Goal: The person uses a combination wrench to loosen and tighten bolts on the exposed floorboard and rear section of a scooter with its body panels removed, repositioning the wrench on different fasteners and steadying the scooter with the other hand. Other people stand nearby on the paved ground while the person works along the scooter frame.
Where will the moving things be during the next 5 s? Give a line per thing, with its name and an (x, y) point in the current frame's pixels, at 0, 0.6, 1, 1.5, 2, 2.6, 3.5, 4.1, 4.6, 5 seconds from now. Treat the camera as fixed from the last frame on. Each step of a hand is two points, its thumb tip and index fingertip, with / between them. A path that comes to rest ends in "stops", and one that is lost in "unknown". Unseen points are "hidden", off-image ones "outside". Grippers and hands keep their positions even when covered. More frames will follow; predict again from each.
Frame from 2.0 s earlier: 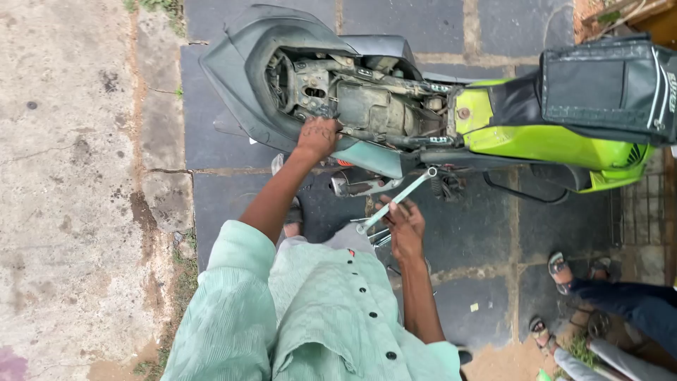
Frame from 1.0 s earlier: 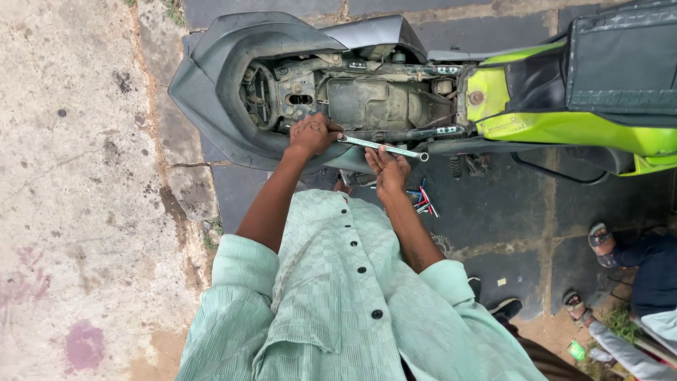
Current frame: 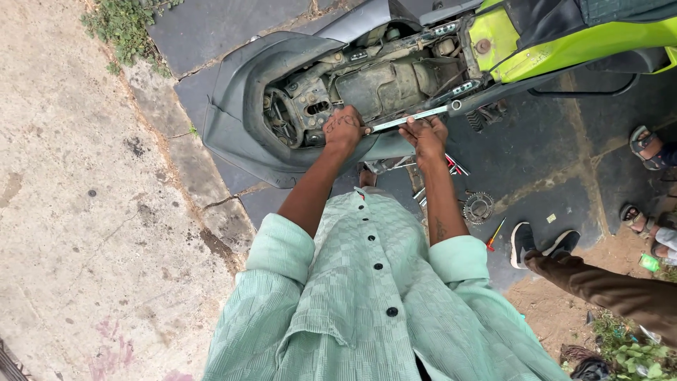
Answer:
silver ring wrench: (411, 117) (408, 124) (410, 134) (418, 136) (410, 123) (382, 104) (412, 112) (409, 146) (402, 112) (348, 102)
left hand: (370, 132)/(359, 125) (366, 136)/(356, 133) (367, 143)/(359, 138) (377, 144)/(371, 140) (382, 145)/(374, 142) (384, 142)/(377, 136) (373, 139)/(373, 131) (374, 141)/(371, 136) (377, 148)/(374, 141) (377, 146)/(365, 143)
right hand: (409, 117)/(416, 111) (461, 104)/(451, 103) (497, 147)/(487, 144) (492, 139)/(482, 135) (477, 77)/(462, 74) (388, 19)/(371, 28) (384, 133)/(389, 123) (413, 152)/(418, 144) (408, 94)/(419, 77) (346, 106)/(348, 104)

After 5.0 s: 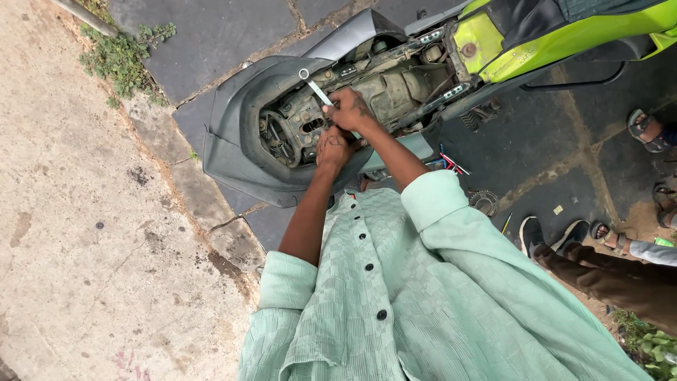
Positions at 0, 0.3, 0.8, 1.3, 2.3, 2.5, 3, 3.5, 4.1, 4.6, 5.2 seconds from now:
silver ring wrench: (328, 104) (338, 94) (399, 131) (333, 96) (369, 98) (361, 94) (400, 136) (333, 104) (403, 144) (349, 96) (354, 99)
left hand: (363, 144)/(352, 142) (356, 138)/(351, 134) (354, 140)/(352, 133) (350, 140)/(349, 135) (356, 144)/(353, 136) (358, 144)/(355, 137) (354, 140)/(349, 134) (357, 143)/(343, 136) (355, 141)/(350, 136) (347, 146)/(346, 141) (351, 148)/(343, 143)
right hand: (326, 109)/(329, 106) (329, 90)/(332, 97) (404, 121)/(396, 128) (326, 95)/(324, 101) (366, 98)/(360, 99) (358, 95)/(352, 100) (399, 132)/(395, 132) (339, 105)/(334, 104) (397, 141)/(395, 143) (340, 110)/(336, 115) (350, 113)/(345, 108)

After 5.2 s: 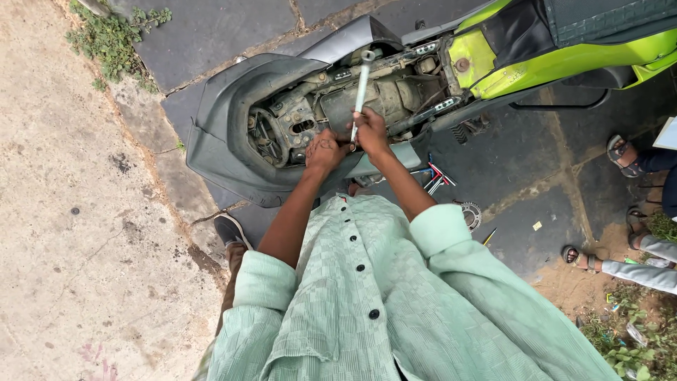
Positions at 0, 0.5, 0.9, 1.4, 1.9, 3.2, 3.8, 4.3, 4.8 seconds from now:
silver ring wrench: (360, 101) (401, 154) (347, 98) (408, 129) (415, 179) (423, 186) (411, 165) (415, 162) (413, 150)
left hand: (354, 148)/(345, 142) (358, 150)/(355, 142) (354, 148)/(348, 140) (358, 142)/(358, 145) (380, 194)/(384, 195) (385, 208)/(378, 203) (372, 190)/(363, 185) (375, 186)/(366, 181) (377, 180)/(366, 170)
right hand: (355, 113)/(350, 109) (389, 148)/(385, 148) (350, 113)/(346, 110) (403, 128)/(397, 126) (417, 174)/(411, 172) (415, 188)/(411, 188) (399, 166)/(397, 166) (402, 164)/(401, 166) (398, 155)/(397, 157)

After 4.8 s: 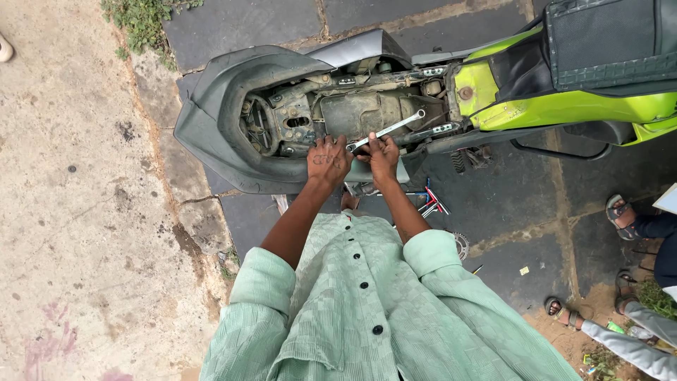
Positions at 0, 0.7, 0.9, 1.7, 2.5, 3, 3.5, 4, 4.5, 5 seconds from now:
silver ring wrench: (386, 130) (393, 133) (392, 132) (385, 132) (392, 144) (388, 141) (382, 148) (382, 155) (389, 150) (397, 142)
left hand: (348, 155)/(340, 146) (353, 149)/(345, 139) (352, 146)/(346, 138) (337, 126)/(329, 127) (313, 129)/(308, 135) (347, 122)/(314, 89) (352, 121)/(332, 98) (355, 123)/(337, 98) (356, 121)/(338, 106) (357, 125)/(334, 110)
right hand: (371, 133)/(371, 137) (379, 133)/(378, 136) (378, 134)/(378, 137) (377, 130)/(376, 133) (377, 143)/(382, 144) (381, 134)/(381, 136) (376, 139)/(374, 140) (384, 148)/(372, 145) (391, 144)/(380, 146) (397, 137)/(386, 143)

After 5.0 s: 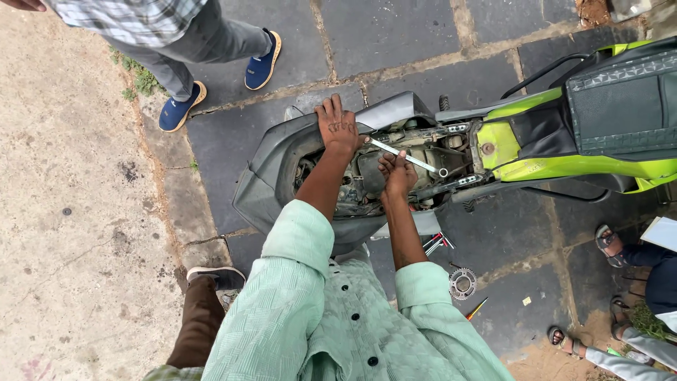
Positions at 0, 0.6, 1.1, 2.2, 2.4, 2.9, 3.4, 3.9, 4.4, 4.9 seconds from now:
silver ring wrench: (405, 157) (396, 142) (398, 139) (401, 111) (407, 112) (408, 115) (398, 151) (400, 120) (374, 168) (397, 143)
left hand: (366, 141)/(342, 125) (357, 132)/(336, 122) (356, 132)/(334, 121) (362, 132)/(340, 120) (367, 129)/(348, 116) (366, 134)/(348, 117) (363, 125)/(347, 111) (360, 134)/(344, 120) (358, 133)/(342, 117) (359, 129)/(355, 107)
right hand: (405, 152)/(394, 157) (449, 211)/(452, 199) (460, 137)/(457, 120) (421, 104)/(437, 109) (409, 102)/(402, 107) (412, 106)/(403, 112) (402, 152)/(385, 145) (370, 136)/(376, 121) (364, 147)/(361, 149) (368, 124)/(371, 136)

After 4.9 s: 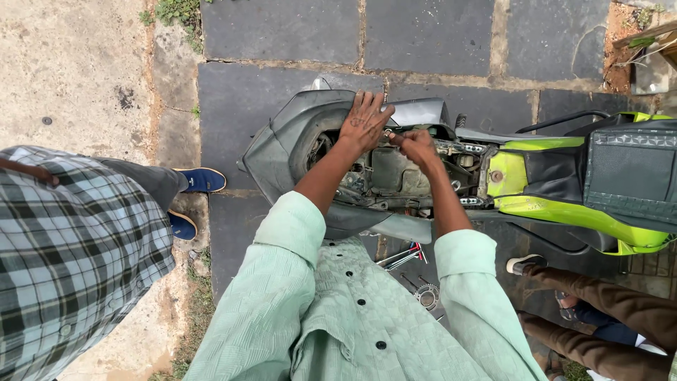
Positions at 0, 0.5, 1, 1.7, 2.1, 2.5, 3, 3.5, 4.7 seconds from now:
silver ring wrench: (419, 158) (396, 174) (410, 180) (405, 178) (402, 172) (387, 173) (431, 147) (386, 173) (404, 182)
left hand: (383, 136)/(383, 111) (373, 139)/(392, 134) (379, 142)/(398, 133) (371, 139)/(399, 134) (367, 136)/(385, 127) (369, 136)/(387, 127) (366, 132)/(391, 124) (373, 140)/(393, 128) (372, 141)/(394, 139)
right hand: (393, 131)/(394, 145) (392, 143)/(386, 148) (403, 143)/(398, 149) (397, 141)/(388, 151) (390, 133)/(385, 143) (388, 134)/(380, 147) (395, 130)/(403, 141) (393, 137)/(385, 143) (392, 146)/(386, 155)

